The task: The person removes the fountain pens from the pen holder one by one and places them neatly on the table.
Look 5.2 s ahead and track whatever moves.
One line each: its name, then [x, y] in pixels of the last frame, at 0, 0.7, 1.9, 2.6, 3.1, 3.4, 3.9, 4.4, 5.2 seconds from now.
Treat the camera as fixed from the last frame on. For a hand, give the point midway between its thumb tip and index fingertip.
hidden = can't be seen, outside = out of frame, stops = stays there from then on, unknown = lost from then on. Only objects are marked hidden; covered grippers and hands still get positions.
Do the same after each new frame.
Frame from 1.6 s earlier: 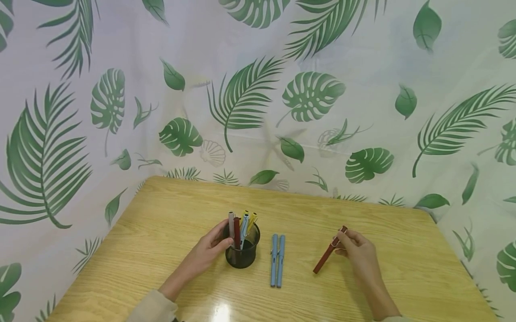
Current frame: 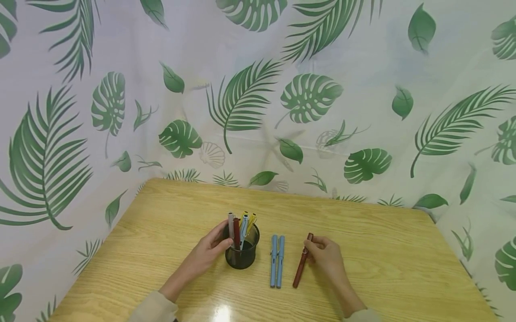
dark red fountain pen: [303, 260] [295, 263] [290, 262] [291, 273] stops
yellow fountain pen: [250, 225] [250, 225] [250, 225] [250, 225] [250, 225] [250, 225] [249, 225] [254, 224] [278, 218]
right hand: [310, 234] [303, 235] [299, 233] [284, 223] [269, 217] [263, 216] [256, 219] [262, 215] [294, 205]

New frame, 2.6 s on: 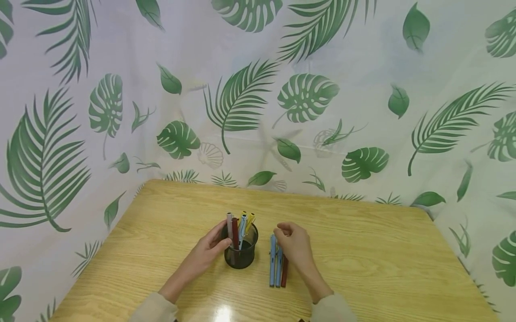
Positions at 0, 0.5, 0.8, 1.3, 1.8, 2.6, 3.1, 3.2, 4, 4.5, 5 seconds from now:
yellow fountain pen: [248, 225] [248, 225] [248, 225] [248, 225] [252, 223] [276, 217] [301, 216] [309, 216] [354, 231] [354, 239] [342, 244]
right hand: [282, 222] [267, 217] [261, 216] [255, 219] [260, 215] [292, 205] [316, 204] [323, 204] [362, 215] [359, 219] [347, 222]

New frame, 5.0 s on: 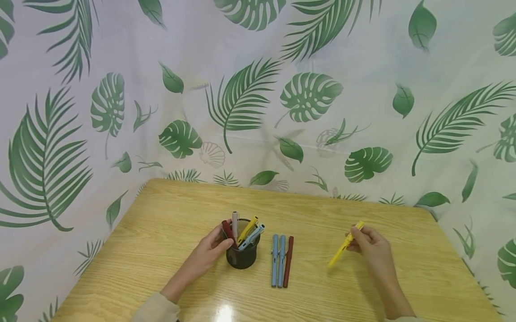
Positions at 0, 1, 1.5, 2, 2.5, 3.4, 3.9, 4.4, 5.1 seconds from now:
yellow fountain pen: [345, 245] [326, 253] [312, 260] [306, 261] [305, 264] [294, 262] stops
right hand: [350, 223] [329, 227] [316, 234] [309, 236] [307, 238] [304, 234] [286, 227] [271, 223] [260, 226]

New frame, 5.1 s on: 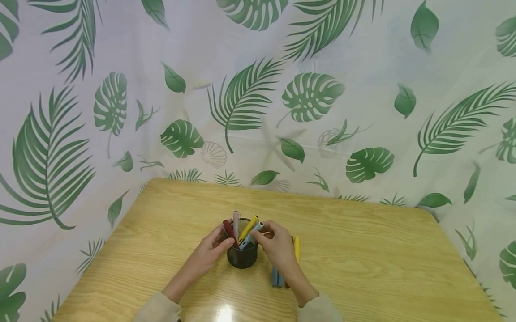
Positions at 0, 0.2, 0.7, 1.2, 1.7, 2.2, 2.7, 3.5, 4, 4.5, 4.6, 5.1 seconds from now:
light blue fountain pen: [252, 236] [253, 235] [272, 223] [288, 220] [323, 220] [340, 222] [344, 231] [333, 245] [328, 249] [323, 253] [321, 254] [318, 256]
right hand: [261, 226] [263, 223] [288, 208] [306, 207] [336, 205] [350, 204] [350, 210] [337, 220] [333, 223] [327, 226] [326, 227] [322, 230]

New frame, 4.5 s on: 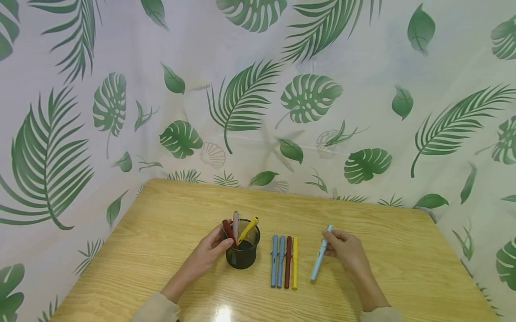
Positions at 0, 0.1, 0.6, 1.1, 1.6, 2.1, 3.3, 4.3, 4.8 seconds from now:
light blue fountain pen: [322, 253] [320, 254] [316, 256] [313, 257] [311, 259] [308, 262] [301, 262] stops
right hand: [326, 226] [325, 227] [320, 231] [316, 233] [313, 233] [311, 236] [310, 235] [284, 223] [270, 221]

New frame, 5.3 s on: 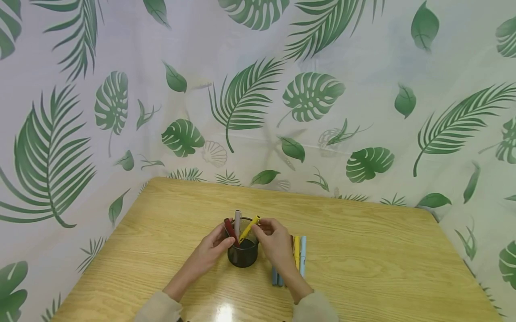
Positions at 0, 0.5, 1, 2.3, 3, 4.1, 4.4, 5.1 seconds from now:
yellow fountain pen: [249, 229] [249, 229] [255, 224] [317, 213] [352, 224] [342, 249] [336, 255] [322, 259]
right hand: [263, 218] [261, 218] [268, 212] [331, 199] [362, 208] [347, 226] [340, 230] [328, 233]

